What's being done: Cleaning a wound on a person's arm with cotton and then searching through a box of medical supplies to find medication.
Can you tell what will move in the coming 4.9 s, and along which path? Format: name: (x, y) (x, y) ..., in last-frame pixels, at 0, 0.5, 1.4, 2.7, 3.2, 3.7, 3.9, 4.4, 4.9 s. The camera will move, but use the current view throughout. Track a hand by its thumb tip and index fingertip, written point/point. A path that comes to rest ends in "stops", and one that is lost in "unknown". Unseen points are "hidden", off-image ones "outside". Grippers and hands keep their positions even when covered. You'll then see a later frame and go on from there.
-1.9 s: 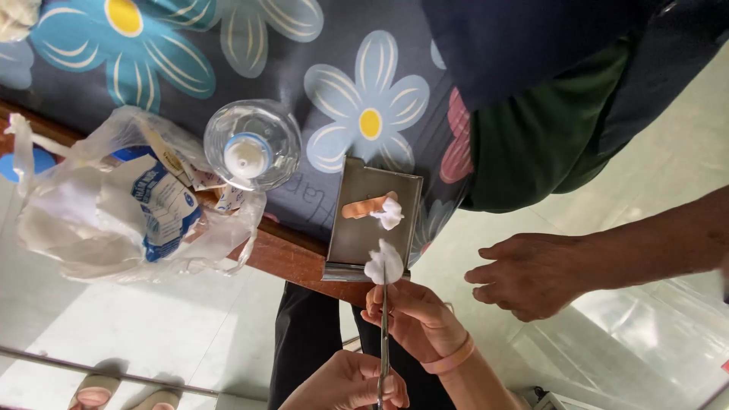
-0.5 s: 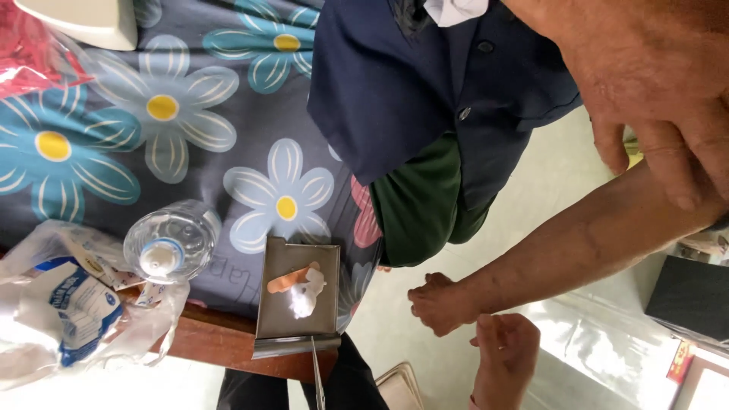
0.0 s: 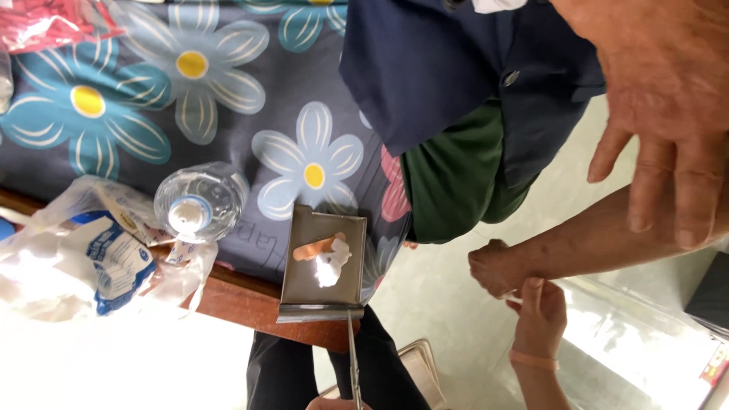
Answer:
metal scissors: hidden (375, 379) (424, 392) (369, 313) stops
right hand: (535, 273)/(525, 283) (531, 277)/(538, 280) (549, 292)/(519, 269) (405, 289)/(386, 268) (407, 286)/(389, 271) (408, 284)/(390, 268) (406, 286)/(388, 270) (405, 287)/(391, 277) (405, 287)/(392, 271)

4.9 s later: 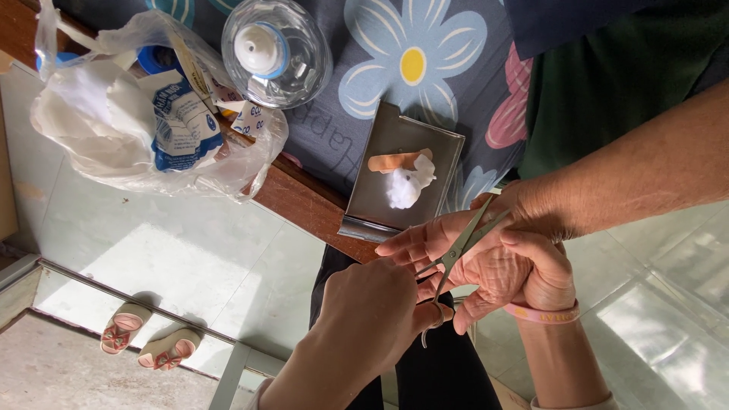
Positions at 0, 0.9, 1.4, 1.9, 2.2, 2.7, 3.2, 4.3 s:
metal scissors: (452, 256) (452, 258) (442, 255) (448, 260) (384, 214) (353, 199) (370, 198) (370, 208)
left hand: (447, 315)/(406, 302) (437, 311)/(405, 309) (440, 312)/(397, 310) (446, 320)/(398, 318) (372, 269)/(349, 275) (322, 224)/(321, 227) (343, 220)/(346, 222) (251, 120)/(220, 80)
right hand: (510, 235)/(496, 212) (513, 238)/(485, 217) (511, 237)/(502, 216) (512, 237)/(497, 218) (495, 248)/(390, 245) (487, 248)/(455, 217) (417, 275)/(396, 310) (383, 345)/(376, 307)

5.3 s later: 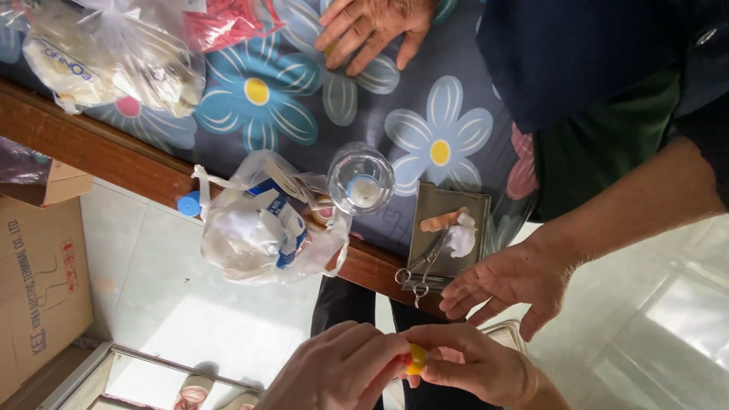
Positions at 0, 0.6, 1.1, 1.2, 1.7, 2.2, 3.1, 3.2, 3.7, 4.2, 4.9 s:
small yellow antiseptic bottle: (416, 359) (473, 344) (493, 320) (494, 324) (493, 327) (492, 240) (547, 229) (547, 228) (550, 227) stops
small red bottle cap: (404, 360) (447, 346) (404, 260) (391, 240) (386, 227) stops
left hand: (406, 365)/(407, 346) (463, 349)/(457, 337) (414, 262)/(410, 259) (393, 240)/(387, 239) (482, 306)/(490, 301) (513, 227)/(491, 248) (586, 246)/(543, 227) (582, 243)/(543, 226) (583, 244)/(546, 226) stops
right hand: (422, 363)/(391, 342) (466, 359)/(455, 331) (486, 341)/(489, 306) (489, 342)/(494, 309) (492, 344)/(495, 314) (551, 284)/(587, 234) (529, 282)/(521, 268) (528, 282)/(520, 266) (530, 285)/(535, 283) (528, 287)/(553, 299) (531, 288)/(555, 292)

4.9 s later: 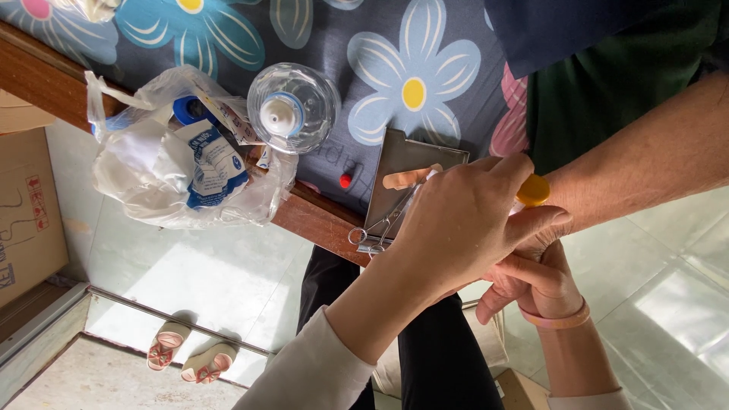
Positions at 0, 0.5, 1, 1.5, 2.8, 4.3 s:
small yellow antiseptic bottle: (530, 192) (525, 188) (498, 175) (445, 201) (420, 306) (216, 184)
left hand: (556, 216)/(512, 190) (555, 205)/(518, 182) (545, 187)/(500, 181) (445, 167)/(456, 198) (338, 233)/(335, 229) (140, 186)/(132, 176)
right hand: (498, 262)/(523, 269) (498, 260)/(500, 259) (491, 262)/(475, 183) (492, 256)/(431, 214) (418, 311)/(423, 285) (188, 188)/(169, 154)

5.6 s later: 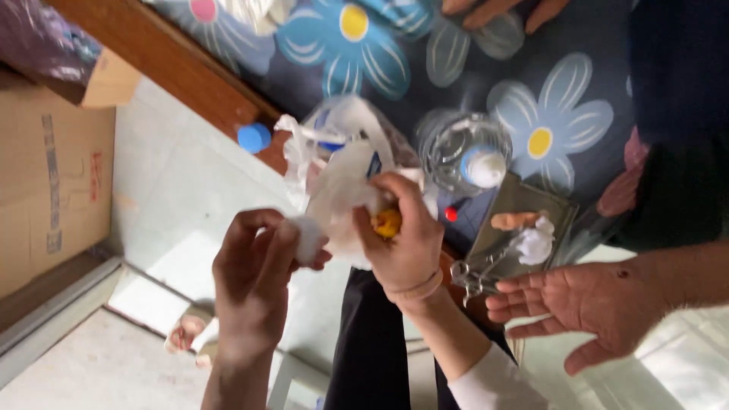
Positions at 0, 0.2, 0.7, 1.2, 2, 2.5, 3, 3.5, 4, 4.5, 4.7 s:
small yellow antiseptic bottle: (386, 222) (407, 248) (516, 317) (561, 333) (571, 336) (565, 336) (566, 335) (639, 350) (703, 357) (711, 357) (710, 357)
small cotton swab piece: (305, 239) (339, 240) (481, 279) (513, 297) (555, 299) (557, 297) (558, 296) (585, 287) hidden hidden hidden
left hand: (285, 232)/(284, 231) (331, 244)/(329, 229) (476, 284)/(479, 273) (507, 291)/(513, 276) (536, 294)/(549, 271) (543, 292)/(552, 272) (548, 290)/(552, 269) (573, 280)/(573, 259) (635, 269)/(668, 268) (631, 284)/(673, 269) (634, 277)/(672, 274)
right hand: (353, 208)/(370, 187) (364, 228)/(394, 194) (474, 295)/(477, 283) (525, 314)/(525, 295) (546, 338)/(563, 306) (544, 341)/(564, 307) (548, 341)/(564, 306) (613, 349)/(643, 326) (679, 353)/(706, 331) (687, 354)/(717, 332) (687, 353)/(717, 330)

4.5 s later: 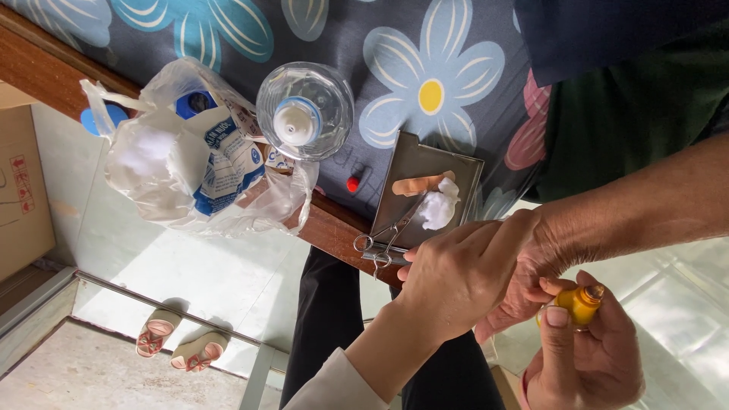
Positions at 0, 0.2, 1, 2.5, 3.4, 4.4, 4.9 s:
left hand: (495, 239)/(528, 219) (499, 231)/(529, 224) (503, 221)/(509, 189) (504, 215)/(531, 170) (502, 221)/(519, 174) (504, 202)/(509, 166) (500, 200)/(497, 167)

